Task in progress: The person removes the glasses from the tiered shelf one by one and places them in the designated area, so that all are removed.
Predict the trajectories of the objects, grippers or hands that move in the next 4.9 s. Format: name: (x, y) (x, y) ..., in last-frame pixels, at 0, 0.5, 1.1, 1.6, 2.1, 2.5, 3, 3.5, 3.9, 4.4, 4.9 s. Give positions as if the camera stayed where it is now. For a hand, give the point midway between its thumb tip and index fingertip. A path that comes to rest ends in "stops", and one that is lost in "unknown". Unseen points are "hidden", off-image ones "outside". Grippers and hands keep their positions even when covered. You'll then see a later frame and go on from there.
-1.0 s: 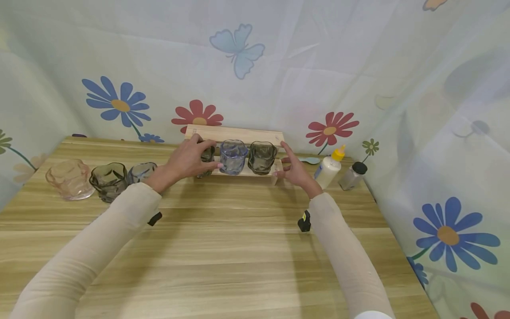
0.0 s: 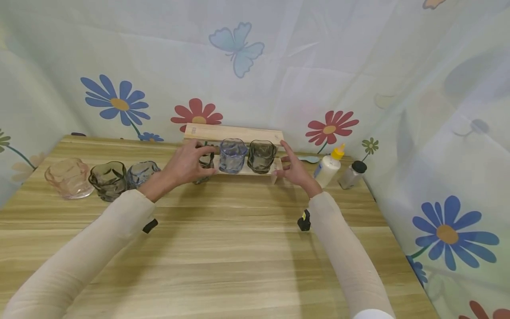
dark green glass: (203, 165) (200, 174) (188, 190) (170, 199) (151, 205) (132, 210) (98, 216) (71, 214) (65, 211) (62, 207) (61, 206)
left hand: (214, 162) (210, 171) (199, 189) (183, 201) (163, 204) (144, 206) (111, 207) (86, 201) (79, 195) (74, 194) (72, 191)

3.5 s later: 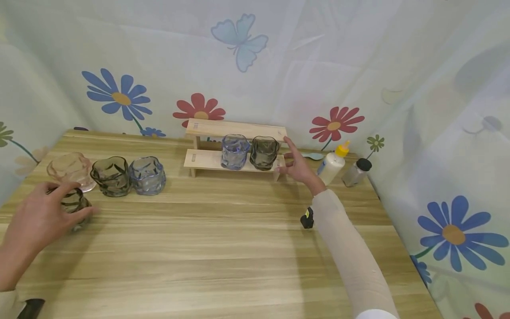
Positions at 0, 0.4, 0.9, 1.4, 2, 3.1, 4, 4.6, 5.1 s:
dark green glass: (73, 209) (67, 206) (64, 202) (63, 201) (63, 199) (54, 200) stops
left hand: (88, 196) (81, 191) (76, 190) (74, 187) (77, 182) (156, 159) (207, 157) (233, 158) (241, 157)

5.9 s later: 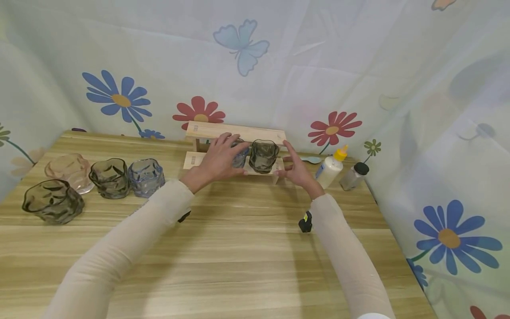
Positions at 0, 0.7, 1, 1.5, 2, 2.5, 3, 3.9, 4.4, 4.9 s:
blue glass: (237, 156) (236, 159) (235, 163) (231, 169) (225, 177) (212, 189) (195, 199) (163, 209) (142, 215) (121, 216)
left hand: (244, 158) (243, 159) (245, 160) (243, 167) (236, 178) (223, 188) (206, 199) (176, 209) (156, 210) (136, 208)

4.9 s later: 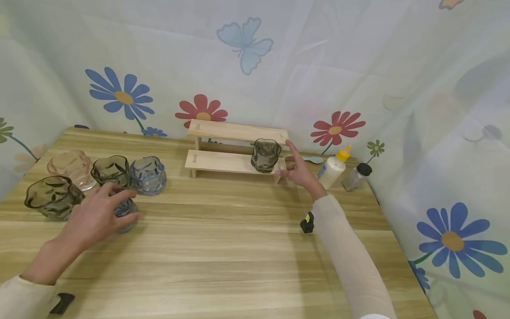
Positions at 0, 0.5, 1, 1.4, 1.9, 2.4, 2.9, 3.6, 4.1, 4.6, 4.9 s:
blue glass: (123, 214) (112, 211) (108, 208) (106, 206) (105, 204) (99, 203) stops
left hand: (137, 205) (127, 199) (120, 197) (117, 195) (115, 193) (111, 181) (168, 162) (221, 159) (244, 159) (261, 161) (267, 163)

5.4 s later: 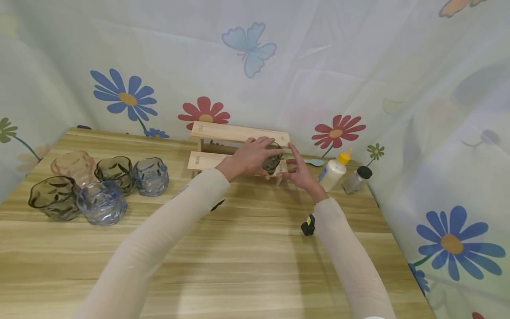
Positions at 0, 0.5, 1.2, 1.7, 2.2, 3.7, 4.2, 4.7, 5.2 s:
dark green glass: (271, 159) (272, 158) (269, 161) (264, 167) (253, 174) (212, 193) (188, 196) (170, 201) (160, 202)
left hand: (272, 164) (275, 163) (275, 165) (270, 168) (262, 173) (221, 192) (197, 196) (181, 199) (171, 201)

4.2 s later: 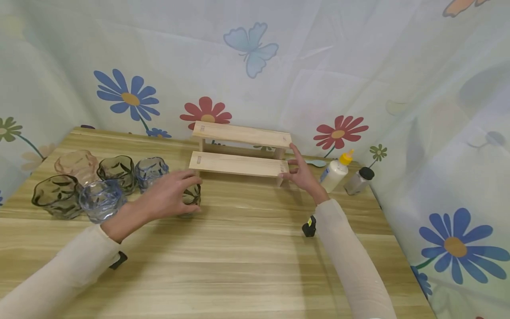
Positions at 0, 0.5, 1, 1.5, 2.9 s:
dark green glass: (189, 196) (171, 200) (161, 202) (154, 203) (149, 204)
left hand: (198, 195) (182, 199) (172, 200) (165, 200) (163, 198)

